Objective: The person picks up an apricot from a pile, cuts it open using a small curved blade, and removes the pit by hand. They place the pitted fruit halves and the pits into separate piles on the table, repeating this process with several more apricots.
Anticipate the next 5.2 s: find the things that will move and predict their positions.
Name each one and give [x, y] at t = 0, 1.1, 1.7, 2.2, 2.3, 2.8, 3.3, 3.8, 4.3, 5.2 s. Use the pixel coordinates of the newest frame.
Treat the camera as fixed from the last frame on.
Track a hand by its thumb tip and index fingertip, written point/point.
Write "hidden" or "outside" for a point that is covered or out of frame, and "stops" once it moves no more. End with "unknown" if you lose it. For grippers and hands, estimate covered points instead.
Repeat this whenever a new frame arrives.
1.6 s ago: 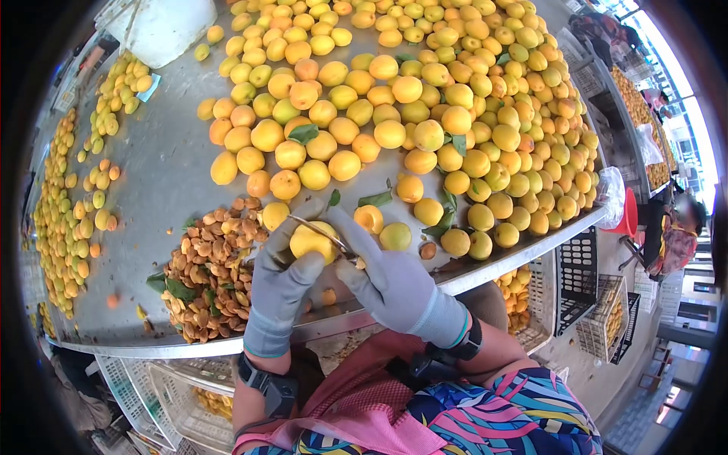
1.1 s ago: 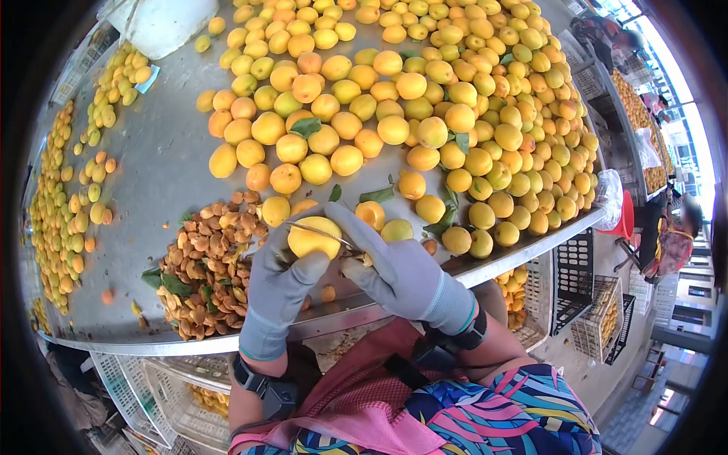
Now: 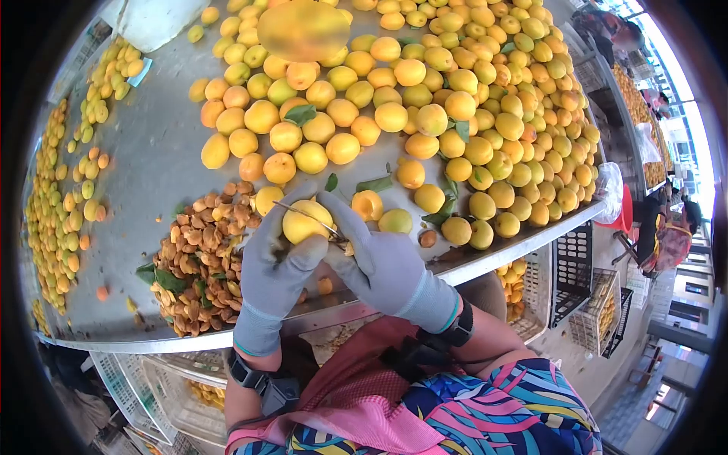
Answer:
small curved knife with red handle: [332, 232] [343, 235] [346, 232] [342, 244] [334, 241] [337, 259] [339, 243] [341, 247] [345, 246] [335, 270]
yellow apricot: [307, 223] [320, 219] [319, 221] [314, 231] [310, 231] [307, 245] [311, 230] [314, 233] [316, 231] [305, 249]
left hand: [322, 237]/[309, 191] [326, 230]/[315, 189] [328, 236]/[309, 196] [346, 249]/[315, 203] [341, 244]/[311, 206] [331, 252]/[309, 223] [323, 245]/[309, 205] [306, 243]/[307, 208] [319, 250]/[308, 208] [332, 251]/[320, 229]
right hand: [329, 260]/[337, 187] [342, 262]/[348, 191] [340, 260]/[349, 187] [340, 269]/[343, 193] [337, 272]/[337, 197] [335, 279]/[326, 211] [337, 268]/[333, 191] [334, 271]/[338, 193] [339, 271]/[340, 200] [318, 286]/[295, 220]

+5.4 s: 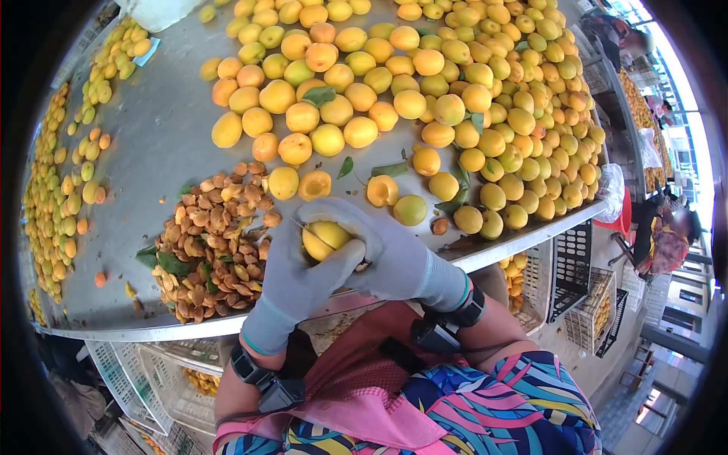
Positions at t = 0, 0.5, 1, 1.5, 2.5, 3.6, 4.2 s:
small curved knife with red handle: [347, 257] [344, 288] [370, 278] [393, 268] [485, 188] [497, 217] [397, 205]
yellow apricot: [325, 240] [342, 281] [343, 278] [366, 232] [358, 231] [370, 231] hidden
left hand: [356, 251]/[344, 218] [380, 293]/[378, 266] [373, 290]/[352, 246] [384, 241]/[366, 213] [364, 236]/[366, 205] [398, 244]/[383, 215] [398, 257]/[391, 223]
right hand: [331, 278]/[308, 208] [354, 315]/[321, 251] [355, 313]/[326, 263] [359, 269]/[359, 202] [494, 157]/[508, 118] [431, 198]/[421, 173] [346, 241]/[357, 226]

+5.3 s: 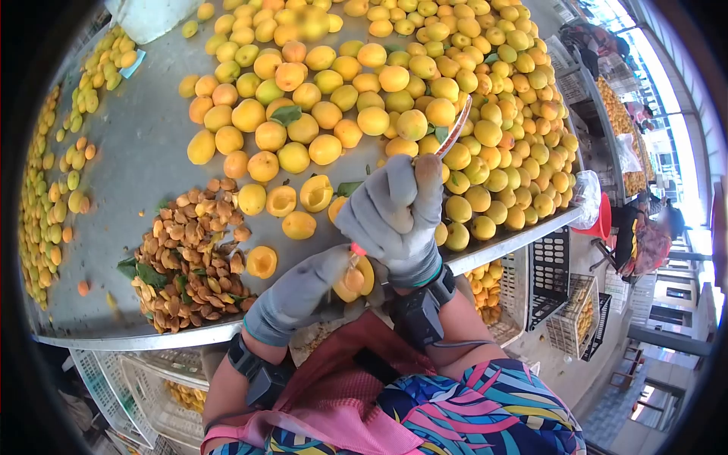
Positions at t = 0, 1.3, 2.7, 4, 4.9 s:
small curved knife with red handle: [427, 168] [336, 140] [364, 200] [322, 222] [315, 227]
yellow apricot: [354, 279] [332, 255] [311, 258] stops
yellow-orange apricot: [373, 121] [373, 121] [308, 212] [292, 209] [292, 211]
left hand: [349, 264]/[374, 265] [335, 263]/[332, 244] [315, 228]/[304, 191] [283, 220]/[288, 185] [279, 221]/[286, 189]
right hand: [440, 157]/[409, 217] [318, 167]/[339, 140] [351, 228]/[335, 190] [318, 248]/[325, 172] [306, 251]/[313, 177]

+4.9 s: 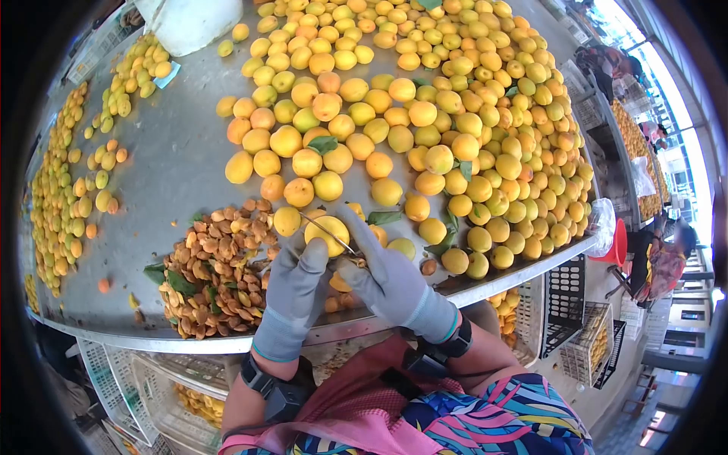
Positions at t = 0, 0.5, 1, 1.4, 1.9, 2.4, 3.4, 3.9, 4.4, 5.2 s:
small curved knife with red handle: [351, 251] [348, 255] [353, 258] [355, 254] [357, 255] [355, 253] [352, 254] [351, 269] [357, 285] [356, 263]
yellow-orange apricot: [326, 235] [324, 237] [325, 238] [327, 237] [326, 235] [327, 235] [323, 236] [318, 248] [323, 269] [327, 245]
left hand: [319, 245]/[324, 215] [319, 243]/[324, 216] [328, 246]/[328, 218] [326, 242]/[327, 224] [328, 243]/[329, 221] [330, 243]/[328, 219] [346, 250]/[324, 216] [342, 255]/[325, 234] [346, 277]/[332, 253] [328, 261]/[325, 227]
right hand: [341, 272]/[351, 206] [338, 273]/[348, 207] [341, 277]/[352, 211] [342, 272]/[356, 210] [344, 274]/[357, 212] [345, 272]/[356, 211] [344, 275]/[349, 210] [344, 285]/[344, 219] [353, 299]/[338, 240] [345, 284]/[347, 217]

